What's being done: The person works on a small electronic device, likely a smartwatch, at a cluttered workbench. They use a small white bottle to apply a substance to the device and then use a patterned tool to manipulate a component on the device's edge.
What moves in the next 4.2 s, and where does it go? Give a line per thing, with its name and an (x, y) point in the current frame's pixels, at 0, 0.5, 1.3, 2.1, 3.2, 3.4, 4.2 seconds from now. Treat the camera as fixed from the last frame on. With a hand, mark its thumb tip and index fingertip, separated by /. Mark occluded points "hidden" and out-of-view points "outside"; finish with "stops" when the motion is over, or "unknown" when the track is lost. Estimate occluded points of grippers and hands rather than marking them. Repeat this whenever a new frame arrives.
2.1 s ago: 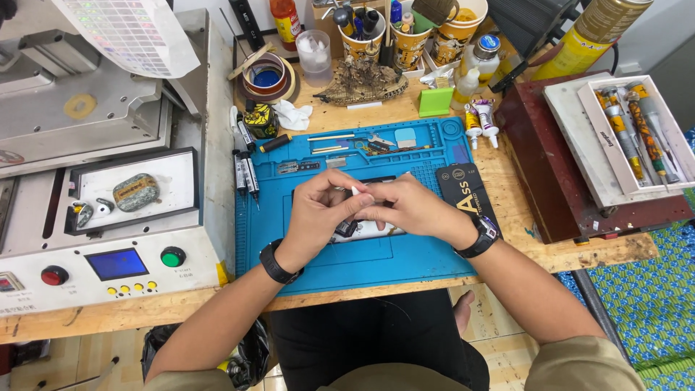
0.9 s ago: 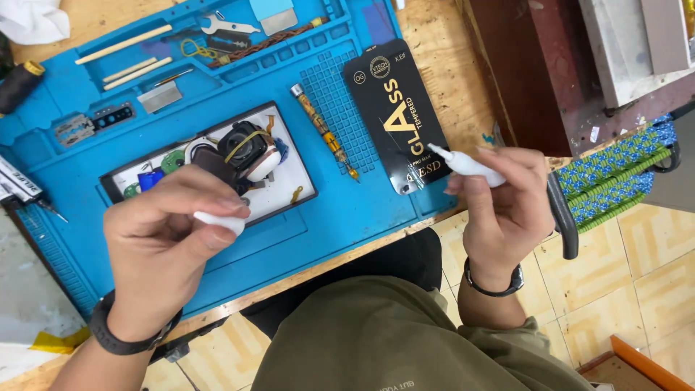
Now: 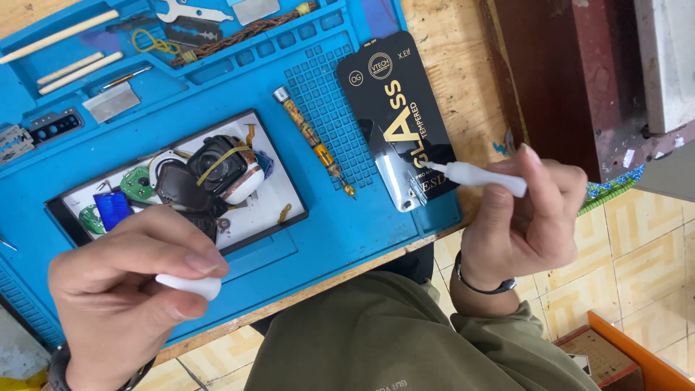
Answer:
small white glue bottle: (480, 177) (454, 173) (452, 173) (492, 187) (292, 354) (291, 388) outside
small white bottle cap: (191, 286) (191, 285) (192, 289) (201, 281) (223, 364) (257, 381) hidden
left hand: (205, 300)/(204, 264) (214, 303)/(204, 262) (219, 305)/(204, 266) (215, 290)/(207, 262) (251, 379)/(235, 346) outside/(247, 370) outside/(218, 371)
right hand: (504, 183)/(529, 153) (471, 177)/(493, 154) (466, 176)/(487, 155) (513, 197)/(534, 188) (284, 365)/(276, 338) outside/(266, 365) outside

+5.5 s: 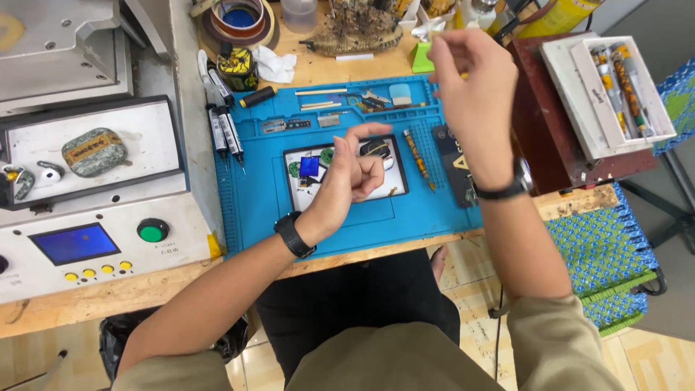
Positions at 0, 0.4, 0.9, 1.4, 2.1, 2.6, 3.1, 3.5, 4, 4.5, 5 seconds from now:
left hand: (338, 141)/(390, 133) (357, 176)/(400, 133) (407, 254)/(409, 182) (449, 278)/(434, 237) (424, 288)/(425, 286) (394, 268)/(398, 269) (431, 286)/(425, 271) (426, 274)/(425, 271) (328, 232)/(349, 259) (402, 178)/(413, 140) (399, 180)/(412, 149)
right hand: (435, 40)/(430, 44) (430, 217)/(424, 205) (418, 246)/(424, 229) (440, 271)/(442, 265) (427, 292)/(424, 285) (430, 282)/(427, 282) (429, 279)/(425, 280) (433, 276)/(435, 273) (457, 256)/(458, 251) (519, 200)/(520, 199) (494, 189)/(497, 189)

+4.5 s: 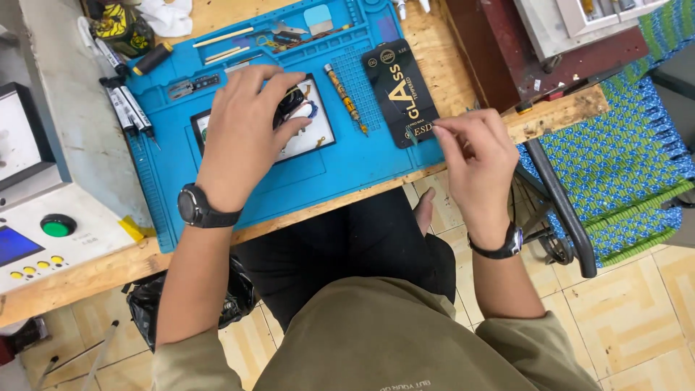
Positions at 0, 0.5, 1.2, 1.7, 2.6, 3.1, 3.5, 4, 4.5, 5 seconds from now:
smartwatch bundle with copper coil and rubber band: (291, 104) (292, 108) (243, 81) (213, 80) (218, 100) (205, 108) (213, 101) (187, 88) (195, 98) (201, 91)
left hand: (302, 122)/(298, 74) (303, 125)/(304, 86) (240, 72)/(255, 47) (226, 99)/(225, 48) (228, 124)/(211, 71) (237, 119)/(204, 67) (230, 114)/(185, 51) (213, 115)/(179, 65) (216, 117)/(176, 59) (223, 121)/(179, 61)
right hand: (437, 125)/(437, 125) (418, 117)/(420, 117) (410, 98)/(408, 83) (257, 28)/(252, 23) (259, 79)/(259, 66) (260, 76)/(260, 66) (255, 102)/(254, 96) (255, 112)/(249, 106) (271, 98)/(266, 90) (279, 62)/(284, 59)

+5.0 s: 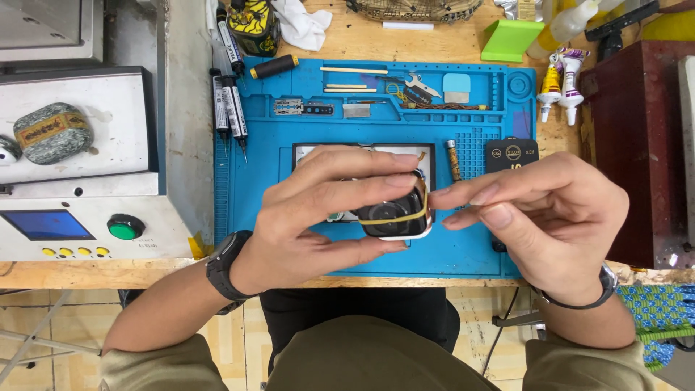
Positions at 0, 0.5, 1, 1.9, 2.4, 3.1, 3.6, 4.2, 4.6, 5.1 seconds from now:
smartwatch bundle with copper coil and rubber band: (395, 210) (394, 211) (388, 205) (397, 200) (399, 206) (371, 212) (381, 217) (382, 227) stops
left hand: (403, 247)/(400, 185) (403, 234)/(402, 176) (398, 241)/(405, 182) (402, 237)/(412, 167) (404, 245)/(410, 160) (383, 257)/(393, 180) (387, 256)/(402, 182) (391, 255)/(402, 191) (388, 252)/(403, 194) (389, 251)/(405, 198)
right hand: (488, 204)/(487, 195) (488, 236)/(484, 225) (471, 243)/(464, 229) (522, 235)/(527, 239) (521, 233)/(526, 231) (424, 262)/(425, 241) (419, 271)/(430, 247) (410, 262)/(415, 256) (404, 271)/(412, 254) (404, 266)/(411, 254)

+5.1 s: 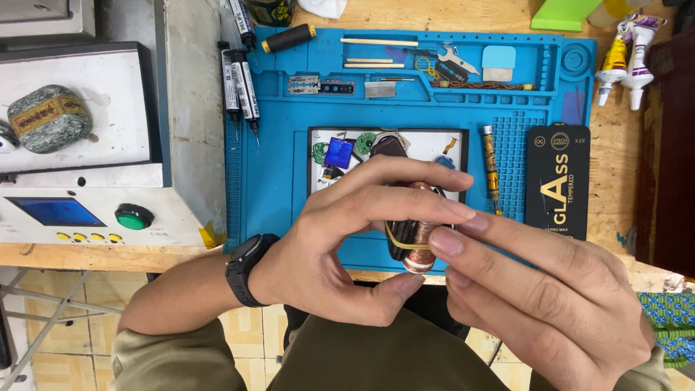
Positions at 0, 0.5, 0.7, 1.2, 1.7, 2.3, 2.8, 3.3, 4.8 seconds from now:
right hand: (438, 283)/(449, 273) (437, 287)/(448, 272) (440, 289)/(450, 270) (440, 282)/(452, 267) (447, 286)/(453, 268) (449, 289)/(457, 267) (451, 282)/(462, 265) (455, 280)/(463, 266) (454, 276)/(459, 264)

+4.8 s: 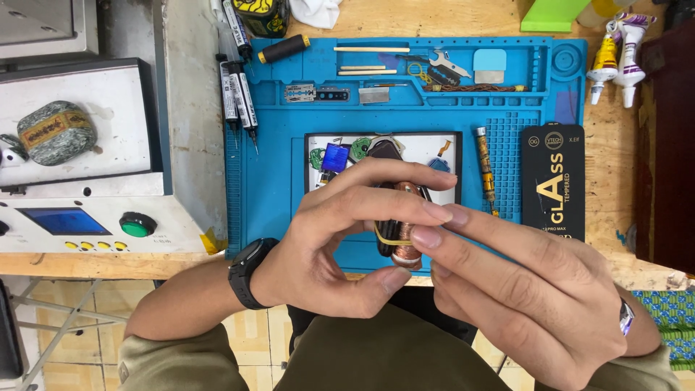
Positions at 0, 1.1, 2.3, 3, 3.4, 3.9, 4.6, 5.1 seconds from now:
smartwatch bundle with copper coil and rubber band: (401, 237) (399, 236) (394, 231) (391, 230) (389, 231) (385, 233) (379, 230) (375, 223)
left hand: (410, 262)/(430, 213) (409, 261)/(429, 213) (407, 253)/(424, 201) (392, 250)/(418, 203) (380, 253)/(412, 202) (369, 259)/(405, 205) (356, 261)/(399, 204) (368, 249)/(405, 194)
right hand: (437, 274)/(441, 261) (434, 270)/(439, 259) (422, 268)/(420, 260) (427, 269)/(415, 271) (412, 265)/(417, 279) (414, 277)/(411, 275) (407, 274)/(404, 268) (425, 269)/(418, 256)

